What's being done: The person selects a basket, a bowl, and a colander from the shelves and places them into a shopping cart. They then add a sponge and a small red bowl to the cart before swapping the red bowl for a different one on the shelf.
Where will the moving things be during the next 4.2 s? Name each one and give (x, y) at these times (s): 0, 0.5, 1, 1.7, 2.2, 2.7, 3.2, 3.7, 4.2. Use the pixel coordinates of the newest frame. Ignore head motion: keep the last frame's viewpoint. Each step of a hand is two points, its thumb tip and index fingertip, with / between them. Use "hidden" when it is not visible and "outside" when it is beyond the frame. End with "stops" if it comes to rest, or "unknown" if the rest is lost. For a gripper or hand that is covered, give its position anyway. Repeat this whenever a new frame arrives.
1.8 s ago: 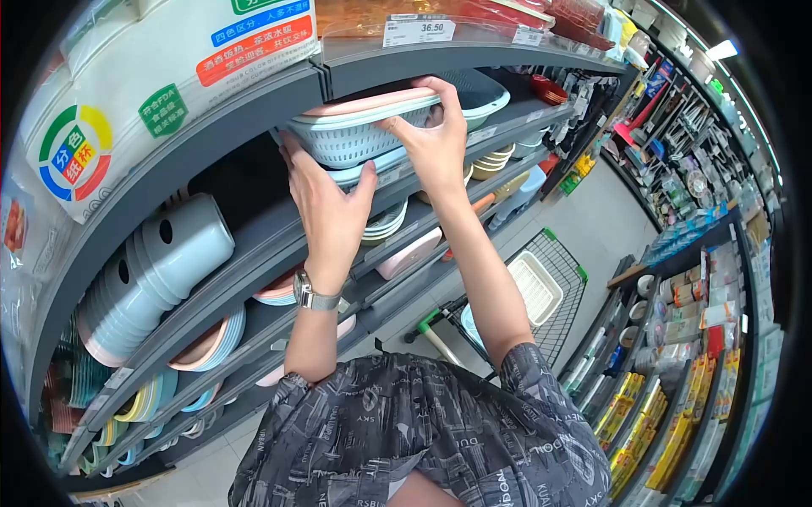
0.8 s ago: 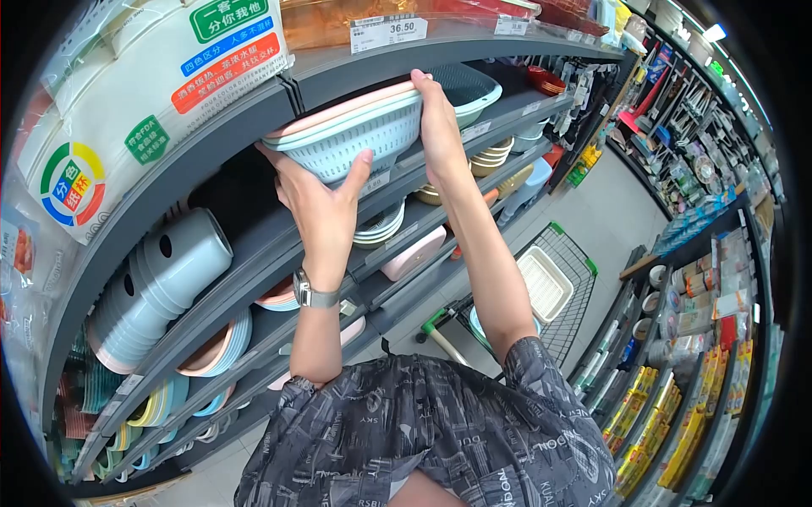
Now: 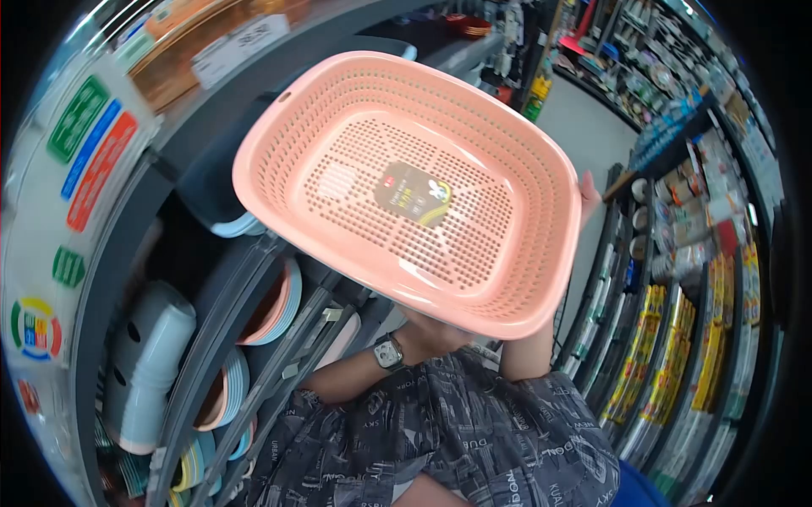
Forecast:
stack of pink and blue colander baskets: (406, 193) (536, 233) (522, 277) (516, 260) (515, 256) (561, 156) stops
wire shopping cart with green trim: (502, 268) (502, 268) (502, 268) (502, 268) (550, 210) (553, 190) (556, 163) (543, 146) (556, 126)
left hand: (472, 308)/(483, 284) (508, 247)/(506, 239) (513, 287)/(514, 286) (506, 285)/(501, 293) (450, 260)/(440, 249) (462, 238)/(456, 234) (465, 207)/(458, 205) (476, 191)/(468, 188) (499, 171)/(487, 169)
right hand: (586, 181)/(549, 167) (593, 271)/(607, 245) (543, 270)/(559, 282) (520, 285)/(529, 284) (530, 283)/(537, 281) (529, 280)/(528, 283) (544, 252)/(543, 266) (546, 242)/(544, 257) (559, 219)/(558, 231)

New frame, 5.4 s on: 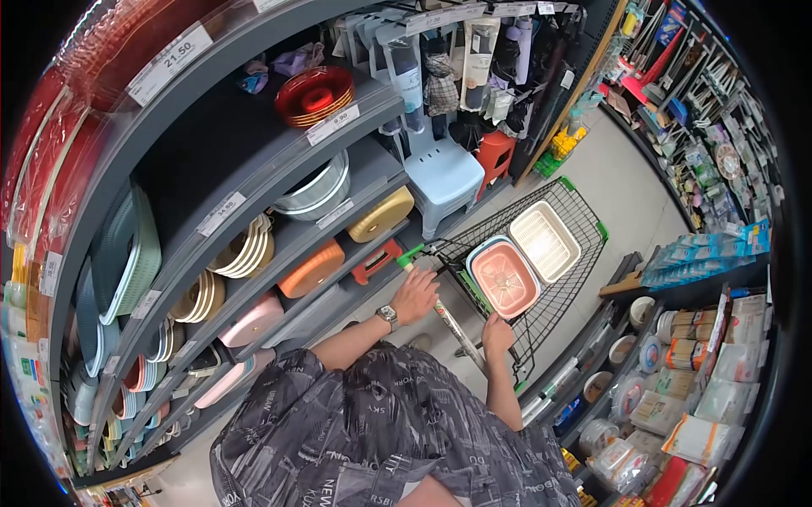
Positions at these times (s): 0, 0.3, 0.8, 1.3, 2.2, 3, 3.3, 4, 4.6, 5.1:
wire shopping cart with green trim: (515, 270) (521, 266) (522, 264) (520, 264) (520, 264) (525, 272) (523, 270) (520, 260) (513, 258) (522, 243)
left hand: (436, 297)/(438, 286) (444, 294)/(442, 285) (450, 289)/(435, 283) (444, 288)/(431, 281) (448, 278)/(453, 241) (439, 280)/(443, 263) (439, 278)/(440, 262) (437, 274)/(436, 261) (434, 272)/(432, 258) (449, 253)/(447, 242)
right hand: (496, 312)/(494, 326) (502, 310)/(500, 320) (503, 309)/(504, 321) (496, 310)/(495, 324) (497, 311)/(512, 314) (483, 332)/(501, 335) (483, 332)/(497, 336) (481, 330)/(496, 331) (478, 330)/(493, 328) (494, 310)/(507, 311)

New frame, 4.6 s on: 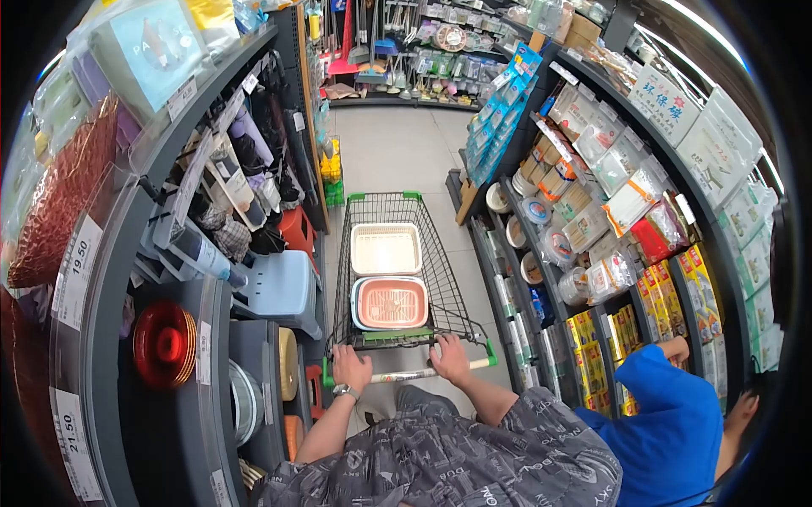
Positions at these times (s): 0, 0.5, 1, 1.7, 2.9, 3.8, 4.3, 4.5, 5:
wire shopping cart with green trim: (392, 285) (386, 268) (389, 237) (396, 221) (385, 193) (381, 182) (393, 187) (388, 186) (386, 186)
left hand: (364, 357)/(351, 351) (356, 336)/(345, 330) (351, 302)/(341, 297) (352, 289)/(341, 282) (343, 245)/(335, 240) (345, 255)/(335, 226) (350, 258)/(341, 231) stops
right hand: (432, 350)/(439, 337) (425, 329)/(432, 318) (420, 288)/(425, 282) (422, 273)/(426, 266) (404, 234)/(410, 230) (433, 252)/(437, 224) (430, 252)/(440, 228) (434, 255)/(442, 225) (446, 251)/(436, 223)

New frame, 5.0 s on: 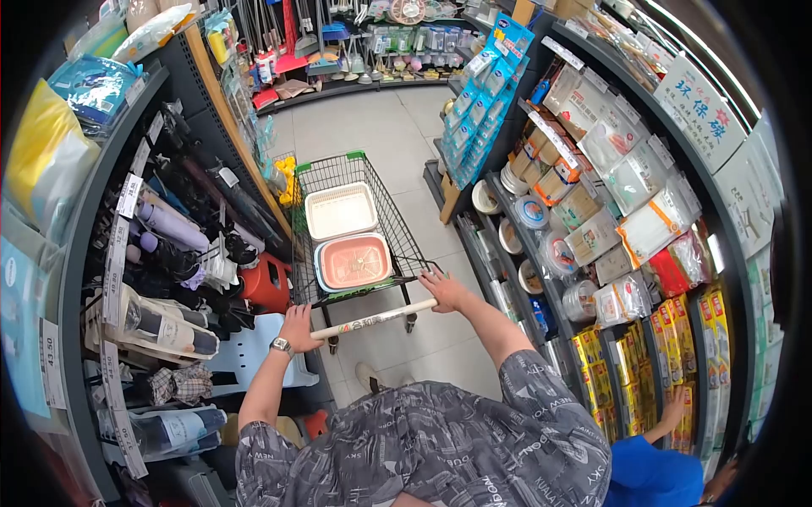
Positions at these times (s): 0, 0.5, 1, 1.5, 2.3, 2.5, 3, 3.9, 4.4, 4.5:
wire shopping cart with green trim: (351, 242) (360, 250) (368, 259) (368, 275) (366, 328) (368, 339) (375, 369) (393, 390) stops
left hand: (322, 341)/(308, 303) (323, 350)/(307, 313) (330, 363)/(313, 326) (331, 377)/(315, 342) (343, 423)/(324, 392) (348, 434)/(328, 404) (357, 460)/(337, 431) (370, 473)/(351, 448) stops
right hand: (435, 308)/(419, 276) (432, 320)/(423, 286) (437, 327)/(428, 291) (438, 341)/(431, 306) (451, 386)/(444, 353) (455, 399)/(449, 367) (465, 425)/(459, 396) (474, 433)/(469, 406) (475, 436)/(462, 400) (475, 434)/(462, 400)

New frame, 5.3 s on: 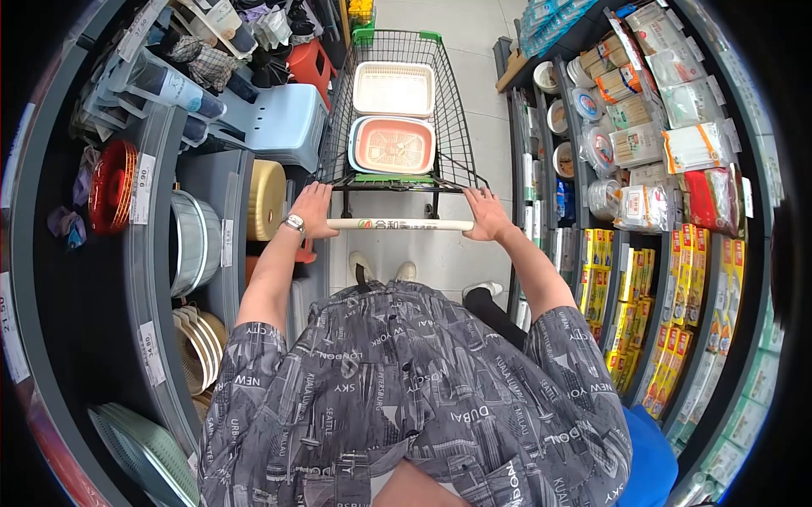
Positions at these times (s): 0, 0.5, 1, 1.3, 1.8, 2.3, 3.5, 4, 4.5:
wire shopping cart with green trim: (395, 129) (394, 128) (390, 130) (390, 130) (393, 130) (392, 132) (392, 149) (407, 173) (383, 220)
left hand: (336, 231)/(328, 185) (334, 231)/(329, 187) (333, 232)/(335, 183) (334, 231)/(334, 185) (332, 232)/(328, 189) (333, 231)/(331, 181) (327, 246)/(329, 201) (325, 273)/(326, 227) (321, 313)/(318, 270)
right hand: (467, 231)/(467, 190) (465, 233)/(464, 191) (464, 233)/(461, 188) (463, 233)/(464, 187) (463, 234)/(462, 188) (462, 234)/(461, 188) (457, 247)/(455, 202) (451, 273)/(453, 227) (444, 317)/(445, 275)

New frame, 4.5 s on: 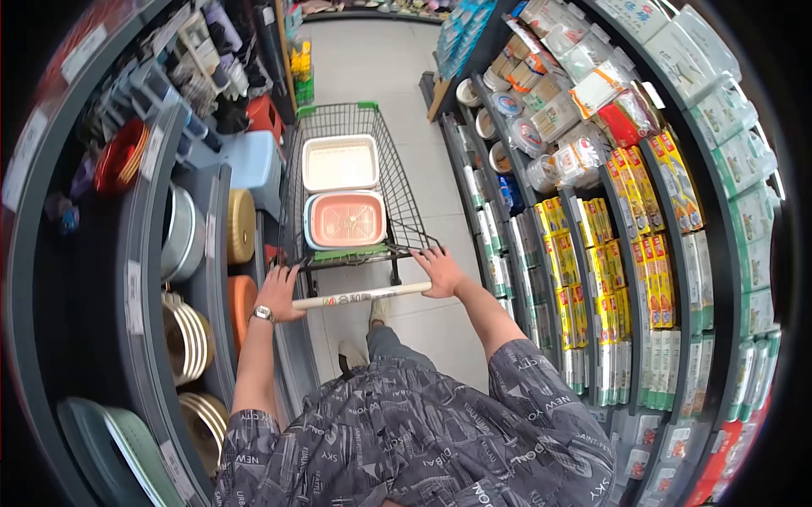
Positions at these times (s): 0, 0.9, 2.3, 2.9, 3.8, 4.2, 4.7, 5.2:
wire shopping cart with green trim: (348, 200) (353, 258) (371, 360) (375, 394) (383, 424) stops
left hand: (303, 312)/(295, 266) (322, 375)/(311, 333) (370, 470)/(350, 453) (392, 505)/(381, 500) outside outside outside outside
right hand: (424, 293)/(414, 250) (442, 348)/(432, 311) (473, 429)/(465, 404) (483, 450)/(471, 424) outside outside outside outside

